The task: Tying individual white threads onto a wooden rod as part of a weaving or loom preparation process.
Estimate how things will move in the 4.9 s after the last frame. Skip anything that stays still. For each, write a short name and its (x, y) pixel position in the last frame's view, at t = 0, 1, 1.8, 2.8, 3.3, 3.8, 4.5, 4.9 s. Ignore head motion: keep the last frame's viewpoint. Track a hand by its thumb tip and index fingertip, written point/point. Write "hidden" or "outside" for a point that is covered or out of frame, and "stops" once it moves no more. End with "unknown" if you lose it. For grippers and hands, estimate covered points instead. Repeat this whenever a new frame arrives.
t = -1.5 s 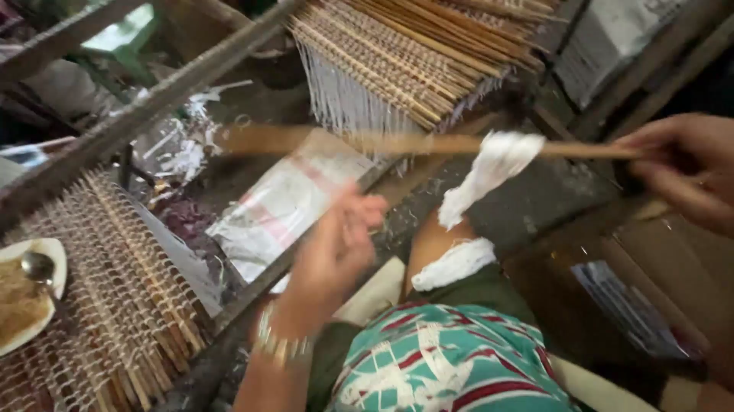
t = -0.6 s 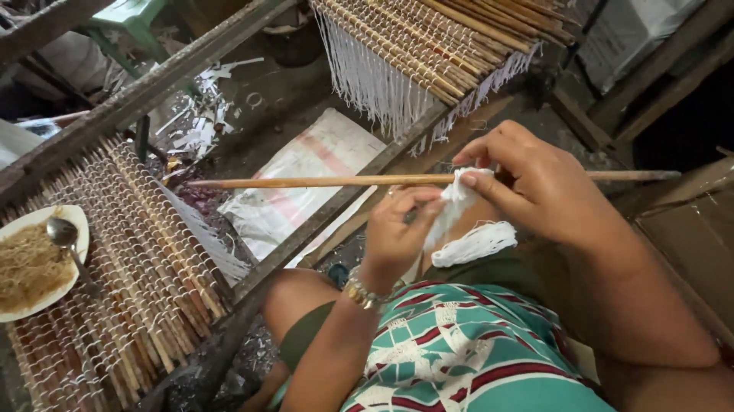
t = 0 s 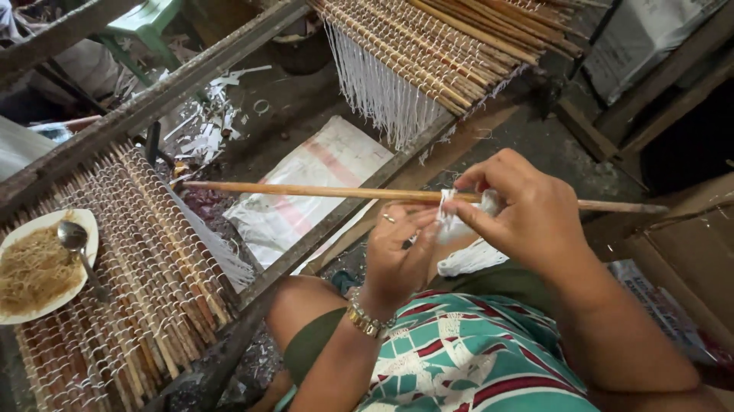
wooden rod: (427, 196) (431, 186) (430, 190) (495, 179) (492, 175) (494, 173) (444, 176) (431, 173)
long bundle of white threads: (470, 215) (471, 221) (460, 229) (550, 241) (541, 225) (529, 232) (489, 218) (473, 223)
left hand: (436, 222)/(444, 212) (457, 221)/(464, 210) (433, 210)/(443, 202) unknown
right hand: (448, 206)/(463, 191) (471, 195)/(468, 182) (461, 195)/(466, 191) (570, 189)/(567, 182) (561, 182)/(561, 176) (547, 188)/(555, 175) (483, 193)/(489, 174) (489, 170)/(478, 170)

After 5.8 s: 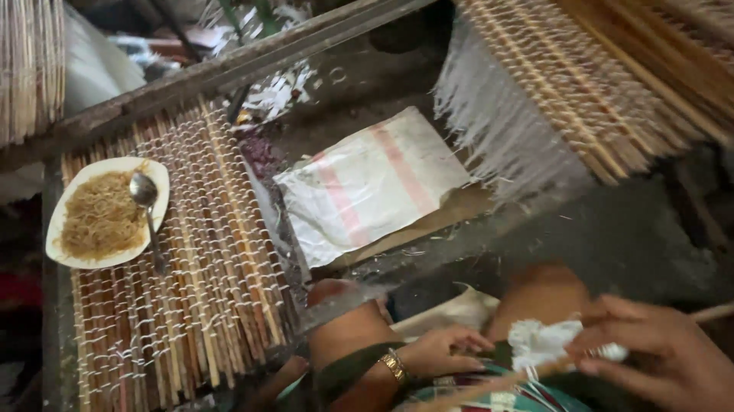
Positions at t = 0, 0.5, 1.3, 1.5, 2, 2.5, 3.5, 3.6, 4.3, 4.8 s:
wooden rod: (562, 364) (565, 322) (570, 240) (566, 307) (582, 320) (603, 339) (630, 318) (627, 318) (610, 279) (629, 213)
long bundle of white threads: (556, 343) (566, 328) (585, 297) (628, 343) (634, 405) (631, 399) (655, 411) (650, 411) (617, 357) (673, 315)
left hand: (480, 366)/(486, 348) (385, 274)/(383, 270) (489, 280)/(481, 238) (599, 350)/(591, 318) (574, 342)/(584, 349) (607, 378)/(621, 358) (542, 307)/(535, 300) (517, 296)/(511, 286) (404, 242)/(414, 259) (432, 227)/(448, 252)

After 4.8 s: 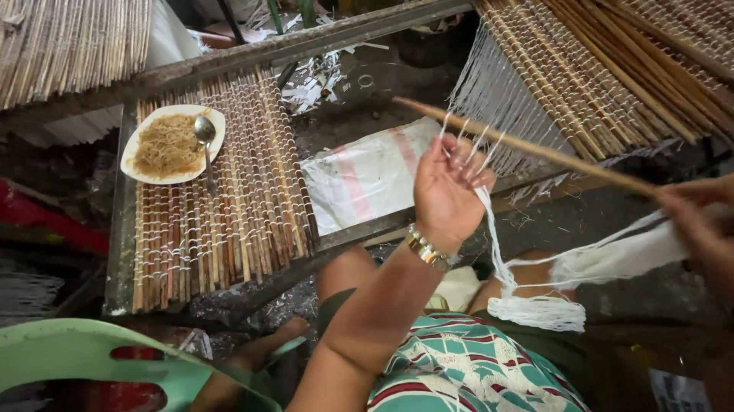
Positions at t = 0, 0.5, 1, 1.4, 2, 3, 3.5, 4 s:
wooden rod: (596, 172) (678, 85) (607, 155) (578, 155) (578, 155) (581, 161) (608, 167) (612, 167)
long bundle of white threads: (625, 254) (699, 209) (644, 247) (652, 261) (640, 255) (631, 268) (658, 266) (652, 271)
left hand: (437, 141)/(447, 159) (533, 181)/(542, 196) (651, 195)/(643, 194) (658, 214)/(659, 203) (651, 225)/(650, 217) (623, 202)/(635, 201) (585, 177)/(586, 180) (602, 190)/(608, 186)
right hand: (675, 190)/(674, 189) outside outside/(717, 182) (703, 210)/(697, 200) (705, 218)/(690, 202) (664, 215)/(696, 228) (690, 213)/(715, 224) (694, 214)/(722, 222)

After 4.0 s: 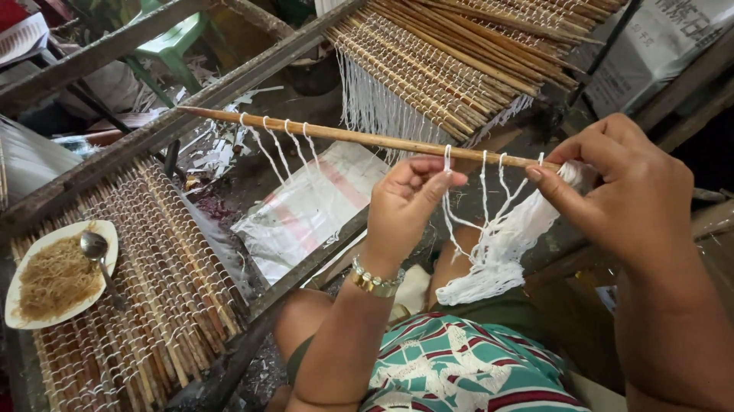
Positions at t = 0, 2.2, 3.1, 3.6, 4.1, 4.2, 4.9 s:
wooden rod: (452, 152) (501, 106) (414, 133) (390, 135) (413, 137) (410, 133) (436, 128)
long bundle of white threads: (522, 227) (559, 171) (507, 208) (502, 213) (514, 205) (517, 206) (507, 209)
left hand: (448, 177)/(453, 171) (517, 140)/(528, 123) (457, 157)/(478, 162) (511, 184)/(483, 197) (406, 152)/(419, 158) (424, 155)/(427, 157) (341, 134)/(353, 140)
right hand: (529, 168)/(551, 166) (589, 111)/(578, 101) (533, 162)/(539, 156) (532, 171)/(506, 144) (541, 161)/(529, 152) (543, 161)/(530, 150) (552, 153)/(551, 143)

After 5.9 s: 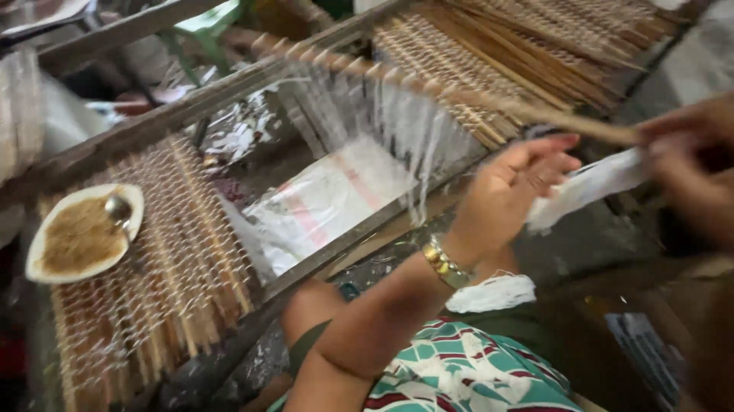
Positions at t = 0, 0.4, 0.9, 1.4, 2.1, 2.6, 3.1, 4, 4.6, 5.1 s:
wooden rod: (505, 105) (414, 111) (405, 118) (395, 136) (397, 130) (378, 128) (397, 136) (402, 134) (419, 131) (537, 32)
long bundle of white threads: (587, 187) (534, 247) (540, 224) (539, 234) (541, 237) (535, 240) (539, 235) (539, 241) (532, 222) (598, 202)
left hand: (555, 160)/(572, 141) (585, 215)/(565, 181) (532, 189)/(552, 183) (527, 194)/(535, 190) (512, 177)/(544, 200) (537, 204)/(544, 199) (490, 178)/(507, 187) (464, 178)/(471, 177) (419, 149)/(431, 164) (404, 226)/(422, 240)
right hand: (664, 144)/(637, 139) (615, 173)/(584, 159) (588, 179)/(579, 176) (564, 188)/(581, 192) (569, 187)/(589, 195) (543, 196)/(578, 201) (577, 195)/(573, 191) (589, 197)/(578, 186) (583, 187)/(588, 181) (686, 93)/(685, 84)

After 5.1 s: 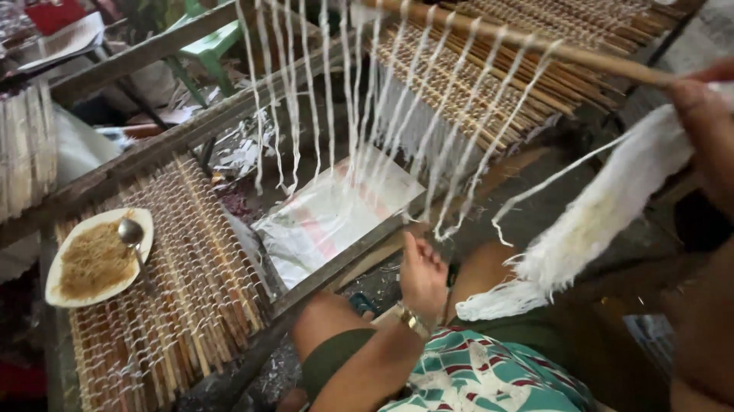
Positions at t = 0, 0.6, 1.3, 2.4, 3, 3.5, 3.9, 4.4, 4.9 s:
wooden rod: (528, 41) (399, 129) (378, 127) (378, 130) (359, 121) (317, 138) (262, 131) (225, 145) (269, 128)
long bundle of white threads: (602, 206) (535, 235) (534, 230) (538, 237) (533, 239) (514, 224) (668, 239) (377, 212) (401, 228)
left hand: (408, 237)/(427, 251) (513, 169)/(526, 170) (537, 202)/(537, 197) (541, 203)/(541, 197) (513, 182)/(526, 183) (444, 164)/(464, 166) (342, 151)/(361, 160) (338, 174)/(354, 172) (403, 159)/(417, 156)
right hand: (683, 94)/(682, 83) (594, 170)/(588, 163) (581, 178)/(572, 172) (583, 175)/(568, 182) (572, 182)/(574, 176) (606, 196)/(596, 179) outside/(733, 212) (379, 193)/(372, 187) (513, 136)/(493, 119)

